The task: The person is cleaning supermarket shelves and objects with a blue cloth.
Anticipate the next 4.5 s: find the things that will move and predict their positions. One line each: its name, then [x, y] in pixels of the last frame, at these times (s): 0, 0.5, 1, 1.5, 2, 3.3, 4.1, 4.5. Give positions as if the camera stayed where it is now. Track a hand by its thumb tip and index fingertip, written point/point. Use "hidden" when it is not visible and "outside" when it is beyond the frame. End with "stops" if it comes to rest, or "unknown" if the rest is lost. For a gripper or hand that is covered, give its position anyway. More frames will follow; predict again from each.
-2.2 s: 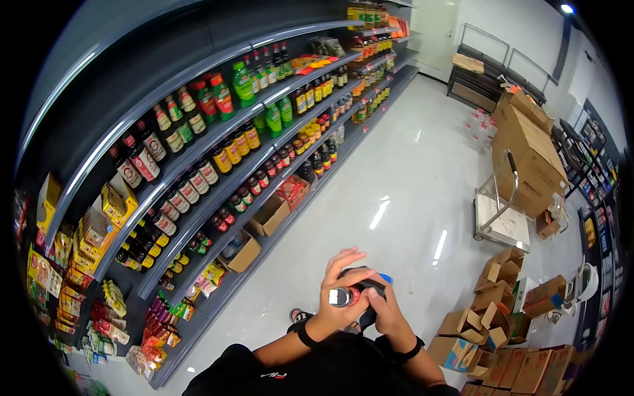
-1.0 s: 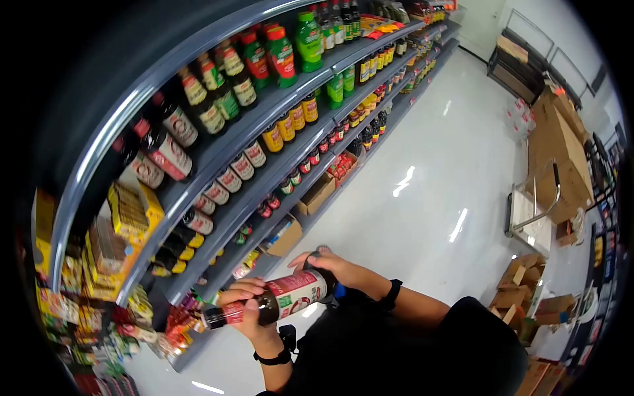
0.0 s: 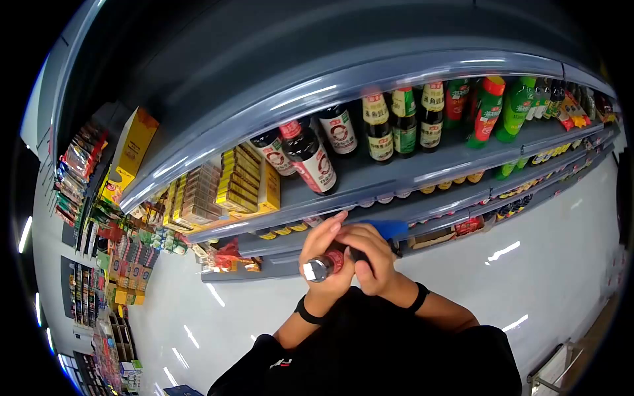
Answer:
dark soy sauce bottle with red and white label: [335, 262] [272, 238] [262, 189] [276, 170] [270, 167] stops
blue cleaning cloth with black trim: [384, 233] [361, 265] [381, 265] [368, 265] [347, 260] [337, 262] [398, 247] [433, 250]
left hand: [349, 246]/[338, 221] [264, 234]/[250, 212] [248, 172]/[244, 164] [271, 147]/[247, 129] [305, 250]/[302, 228] [339, 293]/[342, 285] [324, 178]/[293, 161] [328, 155]/[280, 153]
right hand: [351, 260]/[342, 236] [390, 234]/[378, 234] [419, 245]/[405, 239] [403, 238]/[389, 235] [371, 230]/[356, 235] [340, 257]/[338, 250] [378, 233]/[378, 215] [413, 249]/[418, 228]

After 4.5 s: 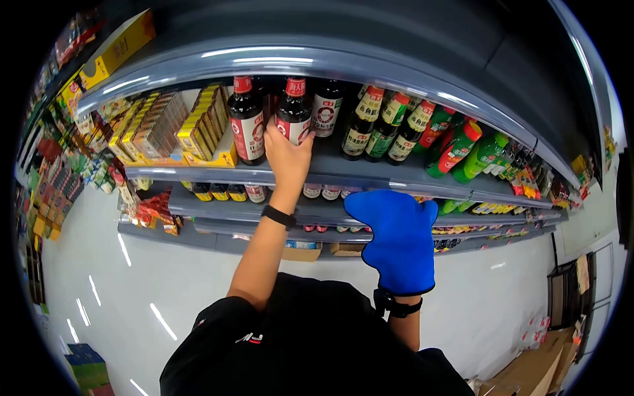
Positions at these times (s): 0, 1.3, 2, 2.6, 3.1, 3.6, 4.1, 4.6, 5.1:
dark soy sauce bottle with red and white label: [293, 119] [374, 302] [352, 385] outside [489, 387] [527, 338] [543, 320] [560, 295] [555, 305]
blue cleaning cloth with black trim: [398, 238] [374, 318] [398, 373] outside outside [527, 353] [543, 334] [554, 327] [561, 318]
left hand: [310, 130]/[267, 110] [355, 325]/[360, 296] outside/[354, 385] outside [475, 395]/[493, 378] [522, 346]/[530, 330] [538, 336]/[547, 316] [569, 303]/[565, 294] [559, 317]/[559, 297]
right hand: [377, 234]/[390, 214] [355, 307]/[368, 290] [396, 366]/[408, 363] outside [500, 390]/[503, 388] [532, 338]/[537, 336] [546, 322]/[551, 315] [554, 321]/[561, 308] [558, 313]/[563, 306]

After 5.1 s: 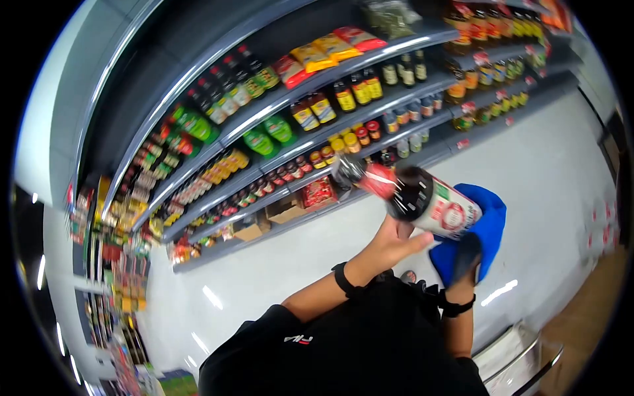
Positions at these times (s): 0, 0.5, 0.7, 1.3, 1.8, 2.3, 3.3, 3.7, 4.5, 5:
dark soy sauce bottle with red and white label: [421, 198] [396, 229] [350, 227] [200, 231] [161, 220] [146, 203] [137, 183] [140, 182] stops
blue cleaning cloth with black trim: [474, 236] [410, 212] [377, 208] [256, 222] [234, 187] [217, 181] [196, 202] [190, 206] [197, 206] [198, 207]
left hand: [431, 234]/[418, 176] [388, 244]/[387, 202] [325, 244]/[317, 206] [198, 229]/[194, 222] [147, 223]/[155, 213] [136, 200]/[137, 203] [138, 180]/[131, 183] [143, 182]/[131, 184] [149, 189]/[139, 189] [152, 187]/[140, 189]
right hand: [430, 224]/[461, 193] [397, 202]/[399, 208] [368, 198]/[366, 205] [246, 214]/[248, 210] [223, 180]/[227, 187] [207, 176]/[212, 178] [192, 203]/[195, 197] [187, 211]/[189, 205] [192, 209]/[196, 202] [193, 207]/[196, 201]

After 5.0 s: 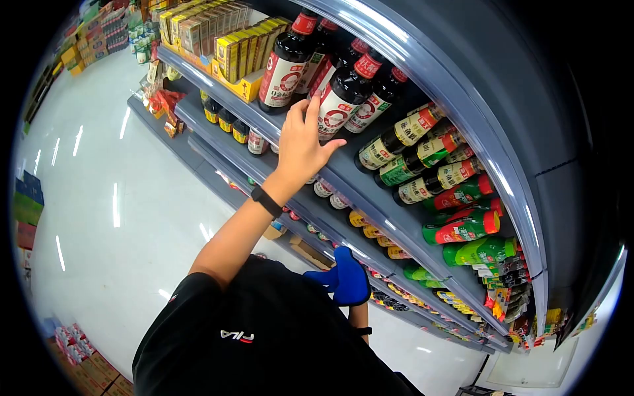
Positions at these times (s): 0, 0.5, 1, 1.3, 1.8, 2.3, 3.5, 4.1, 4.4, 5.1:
dark soy sauce bottle with red and white label: [343, 97] [325, 92] stops
blue cleaning cloth with black trim: [346, 278] [347, 280] [344, 283] [347, 282] [354, 279] [372, 265] [384, 227] [424, 263] [446, 283] [463, 294]
left hand: [335, 134]/[316, 89] [314, 126]/[303, 87] [288, 96]/[263, 66] [287, 94]/[267, 59] [283, 99]/[273, 65] [314, 230]/[330, 212] [373, 217]/[385, 206] [408, 258]/[422, 253] [424, 284]/[444, 280] [456, 298]/[471, 298]
right hand: [335, 261]/[339, 248] [341, 265]/[344, 251] [332, 265]/[333, 251] [326, 271]/[336, 249] [336, 264]/[345, 244] [355, 256]/[362, 227] [399, 249]/[404, 242] [429, 285]/[431, 284] [451, 299]/[451, 298] [466, 306]/[467, 306]

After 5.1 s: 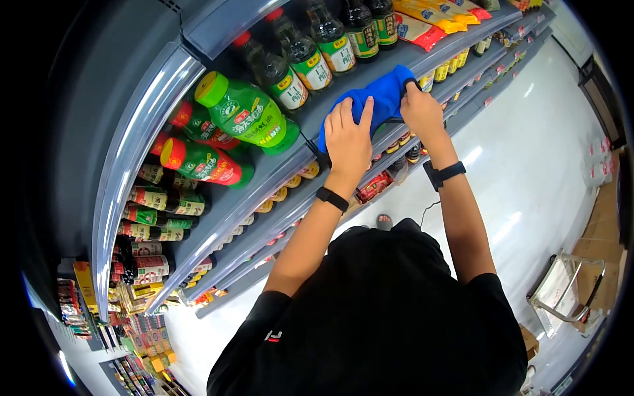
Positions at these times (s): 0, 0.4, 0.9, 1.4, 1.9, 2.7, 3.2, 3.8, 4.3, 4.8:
blue cleaning cloth with black trim: [369, 104] [348, 118] [355, 119] [387, 92] [414, 78] [472, 45] [496, 31] [518, 20] [520, 3] [505, 3]
left hand: [362, 125]/[369, 97] [348, 137]/[351, 111] [345, 139]/[354, 113] [388, 113]/[396, 95] [415, 94]/[422, 85] [481, 66]/[483, 55] [504, 53]/[505, 41] [523, 35]/[521, 20] [527, 24]/[523, 8] [518, 10]/outside
right hand: [404, 94]/[407, 89] [368, 123]/[375, 111] [362, 125]/[378, 116] [399, 99]/[413, 96] [429, 88]/[434, 90] [480, 54]/[484, 57] [503, 39]/[505, 41] [524, 30]/[525, 30] [521, 6]/[519, 3] outside

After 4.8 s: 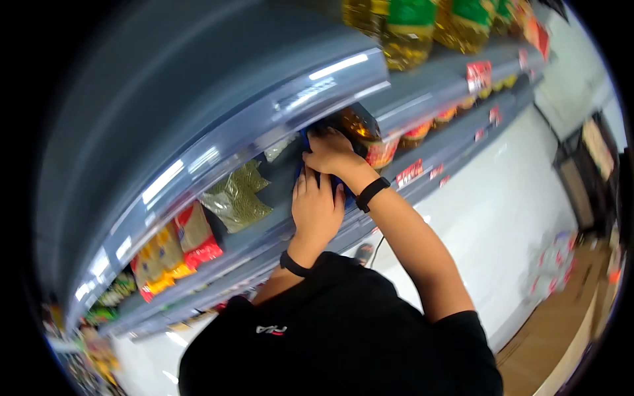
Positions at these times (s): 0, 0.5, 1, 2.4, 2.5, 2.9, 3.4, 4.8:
blue cleaning cloth with black trim: [319, 168] [328, 169] [331, 154] [320, 172] [319, 177] [329, 186] [360, 213] [470, 94]
left hand: [339, 185]/[323, 163] [340, 191]/[326, 168] [348, 186]/[330, 163] [332, 202]/[334, 182] [329, 206]/[332, 190] [336, 215]/[333, 196] [391, 230]/[383, 210] [483, 124]/[469, 100]
right hand: [306, 153]/[312, 132] [303, 145]/[306, 124] [301, 137]/[303, 128] [328, 160]/[322, 152] [329, 168]/[324, 161] [335, 205]/[330, 191] [393, 253]/[386, 237] [490, 113]/[487, 95]

